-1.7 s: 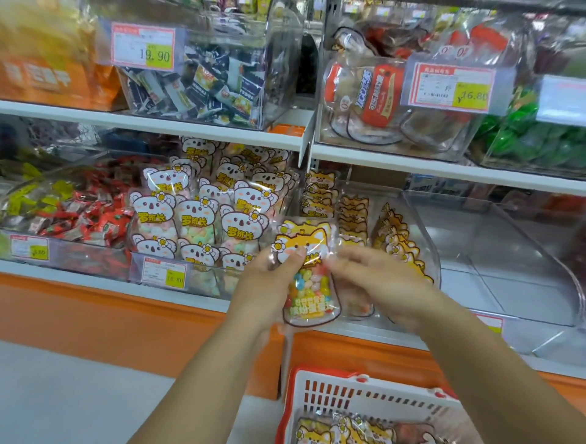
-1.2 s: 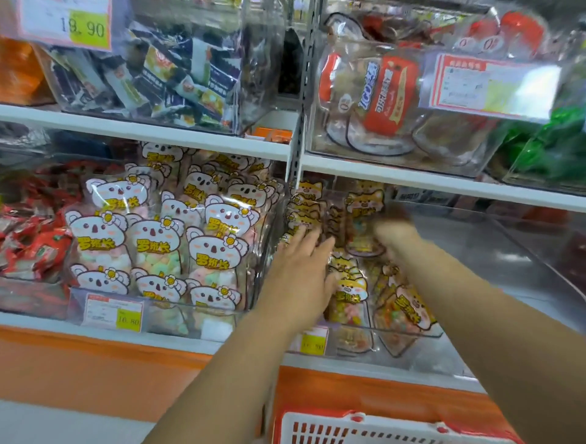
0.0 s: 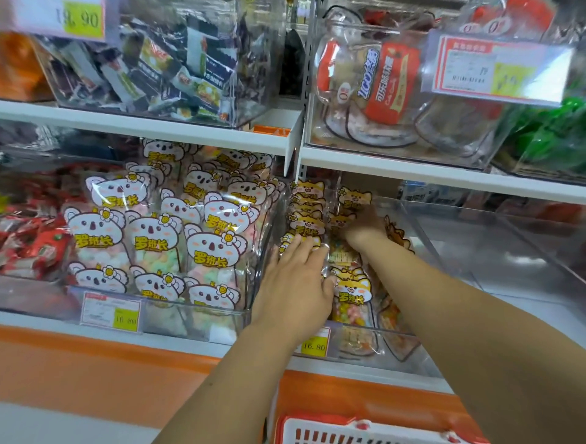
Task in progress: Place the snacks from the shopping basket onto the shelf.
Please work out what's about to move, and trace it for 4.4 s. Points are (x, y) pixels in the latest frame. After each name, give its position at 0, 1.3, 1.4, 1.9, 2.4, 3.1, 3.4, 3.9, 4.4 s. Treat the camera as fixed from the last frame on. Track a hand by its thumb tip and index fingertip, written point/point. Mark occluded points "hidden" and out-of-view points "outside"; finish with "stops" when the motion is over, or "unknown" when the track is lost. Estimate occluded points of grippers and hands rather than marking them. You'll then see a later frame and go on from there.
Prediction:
left hand: (332, 267)/(327, 234) (333, 269)/(331, 239) (333, 270)/(332, 240) (379, 350)/(381, 316) outside outside outside outside outside
right hand: (346, 227)/(363, 212) (363, 214)/(370, 200) (359, 212)/(371, 197) (435, 331)/(435, 313) outside outside outside outside outside

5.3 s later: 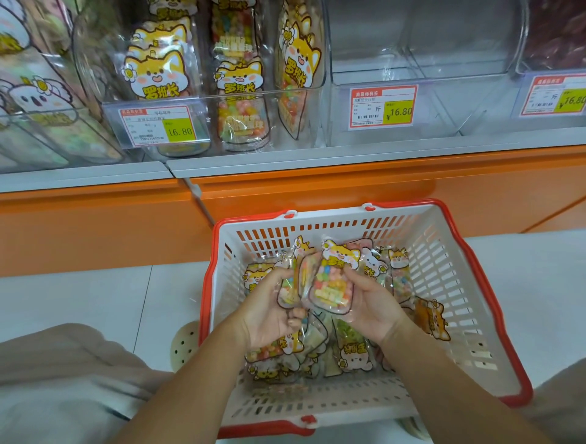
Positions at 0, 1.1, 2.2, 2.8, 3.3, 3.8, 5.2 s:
yellow fox candy packets: (331, 277) (280, 288) (276, 290) (285, 285) (302, 287) (306, 276) (253, 66)
left hand: (300, 274)/(312, 291) (282, 283)/(266, 274) (284, 280)/(256, 272) (287, 273)/(259, 267) (300, 279)/(276, 268) (315, 289)/(283, 252) (191, 43)/(179, 10)
right hand: (339, 270)/(320, 270) (340, 303)/(345, 269) (330, 271)/(332, 282) (334, 266)/(334, 269) (303, 288)/(299, 282) (302, 281)/(302, 257) (224, 43)/outside

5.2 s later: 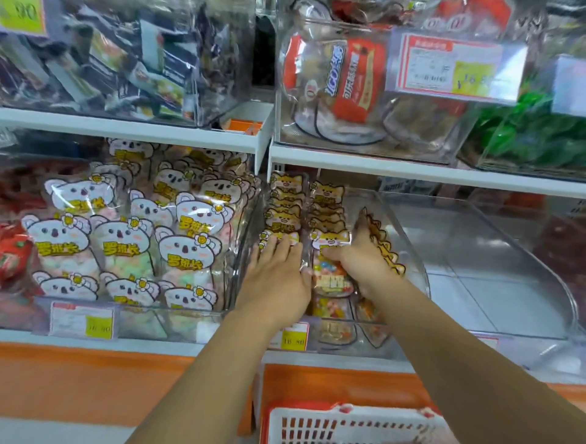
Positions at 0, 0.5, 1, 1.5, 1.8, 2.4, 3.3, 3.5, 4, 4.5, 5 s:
yellow fox candy packets: (331, 263) (331, 272) (344, 300) stops
left hand: (308, 262)/(298, 232) (310, 259)/(301, 225) (365, 364)/(373, 328) outside outside outside outside outside outside outside outside
right hand: (320, 252)/(358, 220) (318, 254)/(338, 215) (431, 326)/(421, 307) outside outside outside outside outside outside outside outside

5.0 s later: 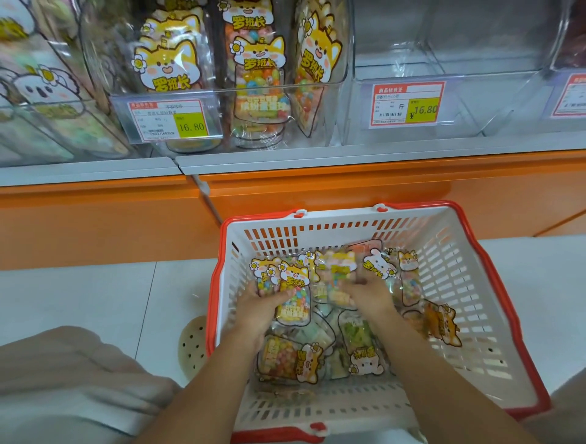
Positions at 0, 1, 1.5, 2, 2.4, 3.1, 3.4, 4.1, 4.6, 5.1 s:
yellow fox candy packets: (288, 291) (320, 248) (265, 184) (101, 54) (129, 59) (151, 65) (171, 63) outside outside outside
yellow fox candy packet: (338, 278) (358, 253) (321, 200) (241, 54) (244, 56) (251, 68) stops
left hand: (296, 291)/(277, 278) (312, 220)/(285, 222) (227, 120)/(244, 163) outside/(45, 15) outside/(93, 23) outside/(117, 15) outside/(131, 26) outside (275, 43)/(267, 4) (273, 40)/outside
right hand: (337, 283)/(352, 289) (349, 263)/(372, 236) (305, 197)/(312, 162) (249, 57)/(270, 18) (265, 46)/(253, 17) (278, 20)/outside outside outside outside outside

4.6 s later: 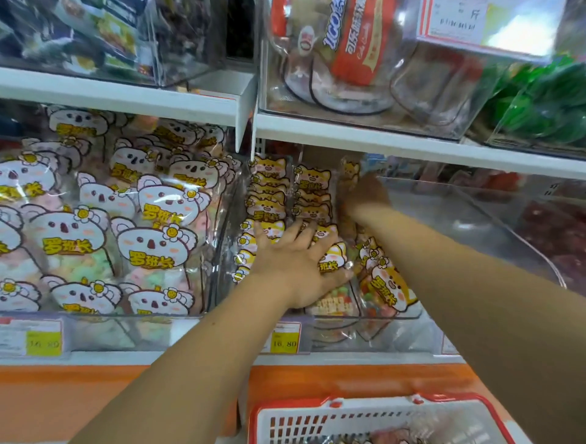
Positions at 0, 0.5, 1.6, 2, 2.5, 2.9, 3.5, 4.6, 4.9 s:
yellow fox candy packets: (350, 194) (353, 207) (355, 207) (354, 210) (353, 217) stops
left hand: (353, 268)/(337, 228) (354, 268)/(338, 227) (355, 271)/(336, 227) (365, 266)/(347, 223) outside/(424, 433) outside outside outside outside
right hand: (341, 185)/(358, 181) (363, 192)/(350, 189) (343, 217)/(370, 196) (357, 222)/(365, 217) (475, 431)/(477, 434) outside outside outside outside

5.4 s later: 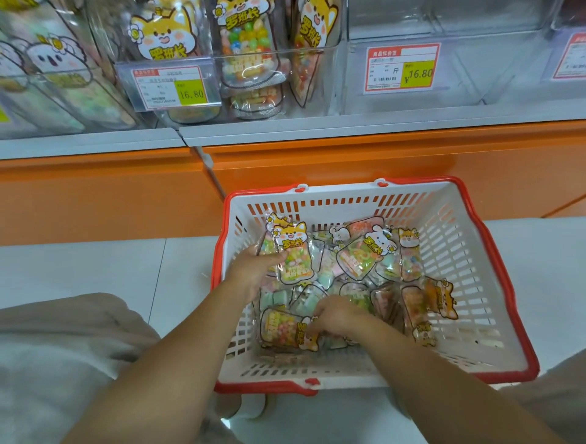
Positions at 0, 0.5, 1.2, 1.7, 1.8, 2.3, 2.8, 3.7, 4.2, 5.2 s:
yellow fox candy packets: (291, 251) (321, 263) (320, 241) (295, 142) (270, 95) outside outside outside outside hidden
white rabbit candy packet: hidden hidden hidden hidden hidden hidden hidden hidden (424, 318) (394, 295)
left hand: (290, 254)/(273, 245) (316, 261)/(298, 249) (325, 255)/(302, 216) (278, 123)/(273, 109) (251, 74)/(249, 70) outside (156, 28)/(160, 18) (317, 168)/(330, 131) (377, 285)/(382, 266) (378, 287)/(370, 283)
right hand: (307, 328)/(318, 329) (328, 245)/(335, 239) (325, 234)/(326, 227) (298, 139)/(294, 115) (268, 103)/(268, 77) outside outside (375, 162)/(364, 148) (444, 274)/(442, 265) (390, 302)/(384, 298)

